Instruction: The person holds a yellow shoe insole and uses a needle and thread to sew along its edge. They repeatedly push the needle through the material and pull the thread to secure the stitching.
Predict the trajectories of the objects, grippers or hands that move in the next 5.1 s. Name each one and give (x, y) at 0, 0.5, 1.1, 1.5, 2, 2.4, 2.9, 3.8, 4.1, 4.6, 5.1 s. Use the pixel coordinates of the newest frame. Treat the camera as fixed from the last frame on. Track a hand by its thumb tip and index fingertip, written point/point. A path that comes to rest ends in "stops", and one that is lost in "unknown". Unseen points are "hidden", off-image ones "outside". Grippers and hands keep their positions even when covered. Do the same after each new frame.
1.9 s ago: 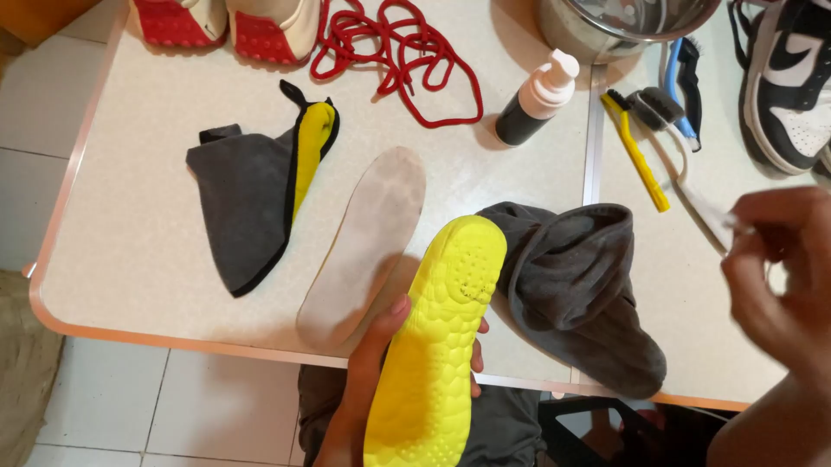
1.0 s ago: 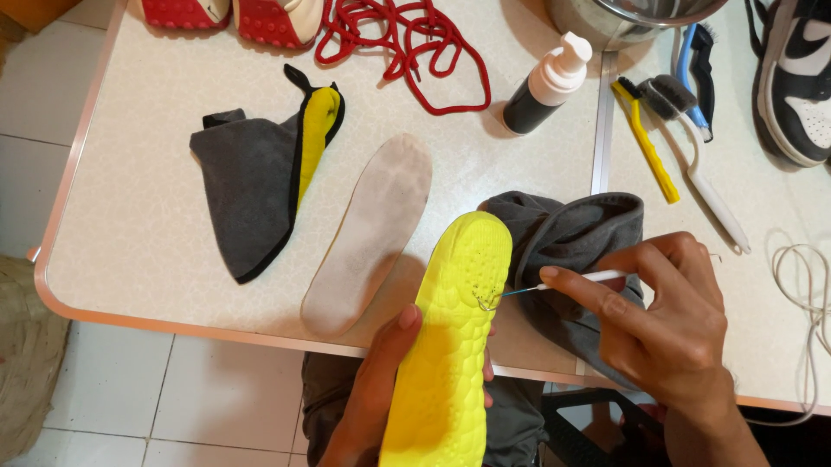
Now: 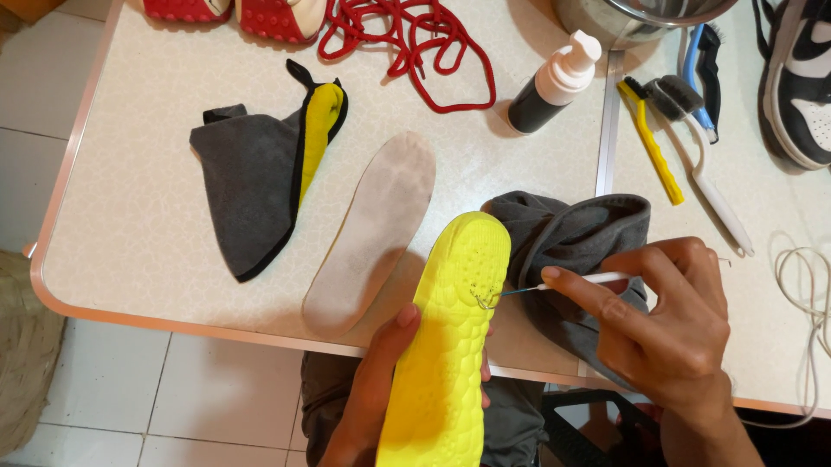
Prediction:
yellow shoe insole: (443, 348) (448, 346) (423, 331) (421, 340) (432, 342) (428, 343) (425, 338) (424, 339) (427, 341) (422, 337) (421, 335)
white-handled hooked needle tool: (597, 278) (597, 282) (520, 260) (462, 294) (466, 298) (464, 294) (460, 288) (460, 281) (465, 285) (462, 282) (460, 278)
left hand: (410, 302)/(488, 332) (410, 306)/(492, 334) (398, 314)/(444, 290) (431, 324)/(451, 317) (441, 323)/(461, 314) (438, 325)/(460, 318) (435, 322)/(460, 321) (434, 321)/(452, 319) (436, 320)/(457, 314) (434, 320)/(454, 316) (431, 320)/(449, 317)
right hand: (620, 268)/(550, 268) (634, 277)/(550, 272) (543, 247)/(531, 256) (499, 274)/(473, 282) (501, 283)/(478, 294) (502, 278)/(477, 286) (500, 278)/(475, 283) (490, 281)/(466, 279) (494, 282)/(470, 283) (487, 280)/(468, 279) (486, 281)/(462, 274)

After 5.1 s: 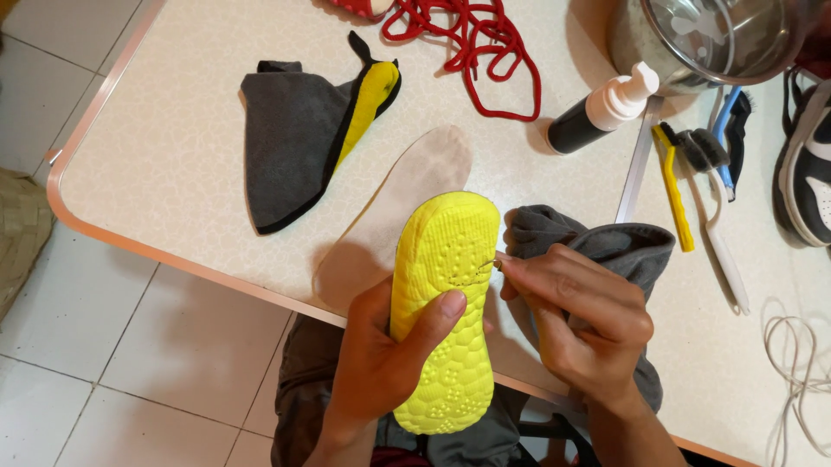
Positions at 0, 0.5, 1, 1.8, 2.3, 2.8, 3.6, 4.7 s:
yellow shoe insole: (444, 313) (441, 317) (439, 314) (431, 335) (431, 338) (431, 334) (428, 331) (422, 321)
white-handled hooked needle tool: (495, 263) (492, 271) (484, 263) (479, 277) (479, 289) (478, 280) (481, 284) (485, 286)
left hand: (460, 298)/(473, 302) (456, 294)/(472, 294) (453, 289)/(472, 297) (448, 307)/(468, 309) (444, 308)/(464, 304) (444, 308)/(461, 306) (441, 305)/(457, 302) (428, 284)/(449, 290)
right hand: (518, 272)/(500, 259) (522, 274)/(494, 269) (518, 266)/(488, 258) (513, 280)/(482, 274) (512, 287)/(479, 285) (505, 282)/(478, 275) (507, 291)/(479, 283) (514, 281)/(502, 281)

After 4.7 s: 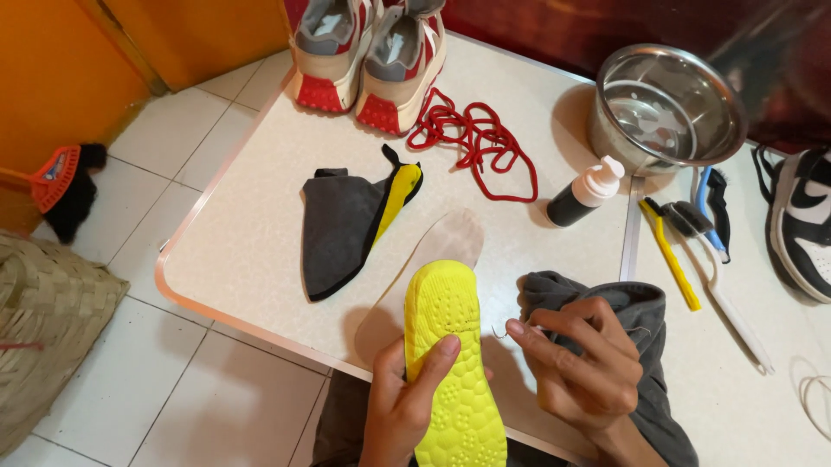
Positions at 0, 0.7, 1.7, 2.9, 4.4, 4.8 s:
yellow shoe insole: (451, 371) (451, 367) (432, 334) (440, 349) stops
white-handled hooked needle tool: (501, 335) (480, 323) hidden (465, 316) stops
left hand: (454, 337)/(473, 345) (460, 341)/(476, 343) (432, 300)/(428, 299) (451, 333)/(463, 325) (449, 331)/(463, 328) (450, 332)/(463, 332)
right hand: (525, 330)/(514, 329) (514, 319)/(489, 318) (583, 253)/(570, 243) (469, 317)/(478, 314) (456, 310)/(474, 310) (460, 307)/(485, 318)

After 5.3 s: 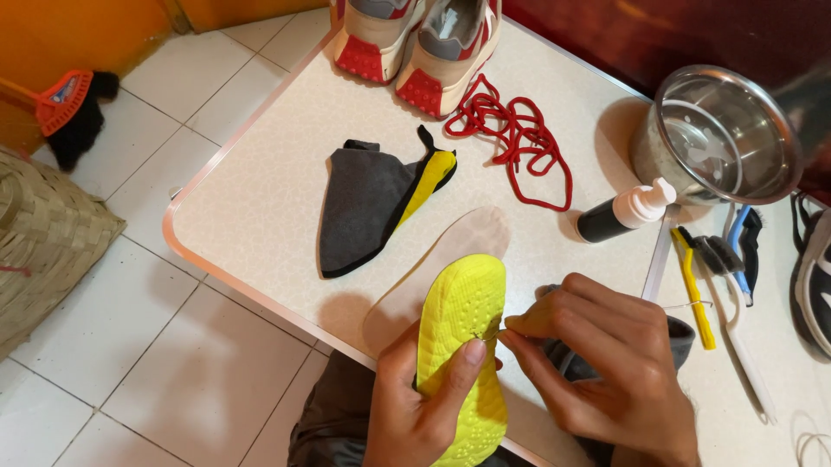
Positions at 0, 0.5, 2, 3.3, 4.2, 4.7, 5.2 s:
yellow shoe insole: (462, 361) (466, 363) (461, 358) (449, 348) (452, 350) (455, 353) (464, 359)
white-handled hooked needle tool: (497, 331) (494, 332) (515, 341) (621, 303) (481, 316) (482, 316) (491, 309)
left hand: (479, 344)/(490, 347) (482, 347)/(495, 332) (479, 345)/(478, 326) (466, 335)/(468, 297) (470, 340)/(472, 319) stops
right hand: (497, 330)/(526, 341) (495, 332)/(518, 334) (497, 330)/(490, 318) (520, 389)/(527, 407) (495, 317)/(512, 325) (500, 313)/(513, 319) (507, 305)/(527, 321)

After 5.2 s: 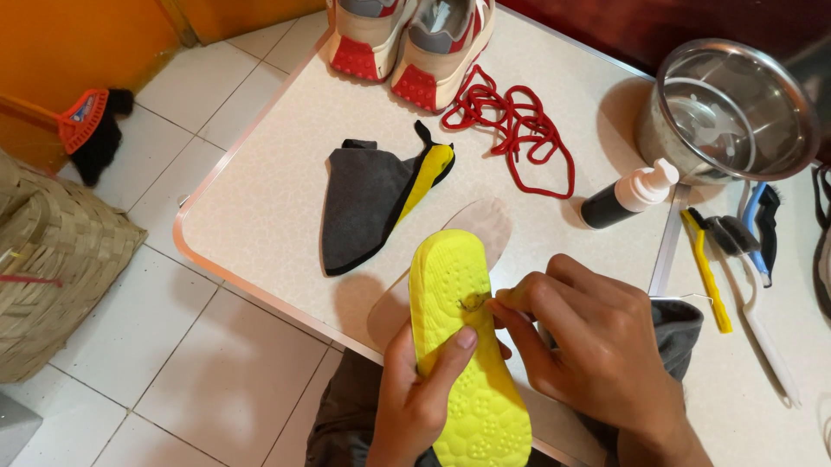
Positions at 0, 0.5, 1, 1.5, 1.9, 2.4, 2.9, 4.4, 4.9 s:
white-handled hooked needle tool: (486, 300) (491, 303) (495, 305) (496, 308) (494, 306) (492, 305) (494, 307) (494, 317) (494, 315)
right hand: (501, 295)/(522, 311) (501, 301)/(532, 325) (505, 302)/(537, 326) (502, 304)/(535, 329) (504, 299)/(537, 326) (498, 302)/(533, 330) (501, 298)/(538, 329) (502, 312)/(527, 329) (501, 311)/(530, 331)

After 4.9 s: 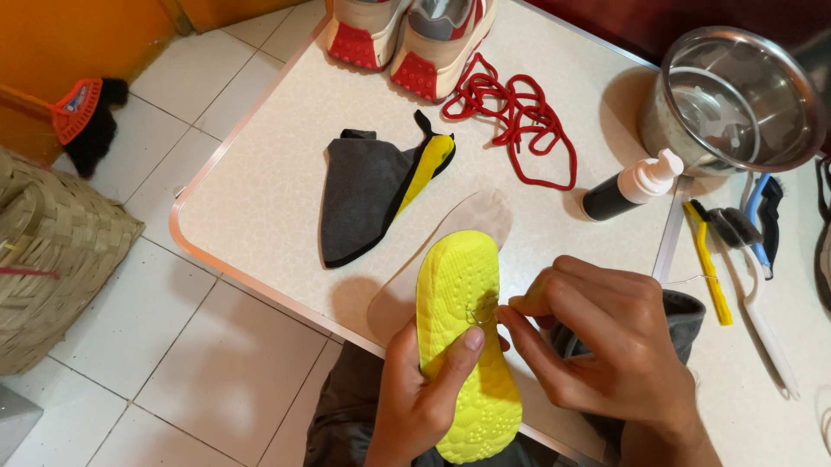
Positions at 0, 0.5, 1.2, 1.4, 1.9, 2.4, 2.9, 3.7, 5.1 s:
yellow shoe insole: (464, 346) (465, 348) (466, 349) (465, 346) (465, 348) (455, 320) (457, 309) (445, 309) (457, 342)
white-handled hooked needle tool: (495, 309) (496, 305) (501, 303) (499, 305) (502, 306) (513, 322) (487, 318) (486, 326) (505, 323)
left hand: (476, 335)/(485, 306) (481, 337)/(492, 310) (481, 336)/(492, 320) (479, 334)/(489, 316) (481, 337)/(496, 325) (471, 327)/(471, 299) (480, 325)/(456, 280) (478, 322)/(459, 286) (465, 330)/(485, 311)
right hand: (502, 304)/(531, 324) (502, 300)/(531, 320) (507, 293)/(541, 319) (508, 300)/(544, 325) (510, 300)/(535, 318) (481, 314)/(481, 289) (481, 287)/(485, 300) (474, 302)/(478, 289) (517, 325)/(527, 323)

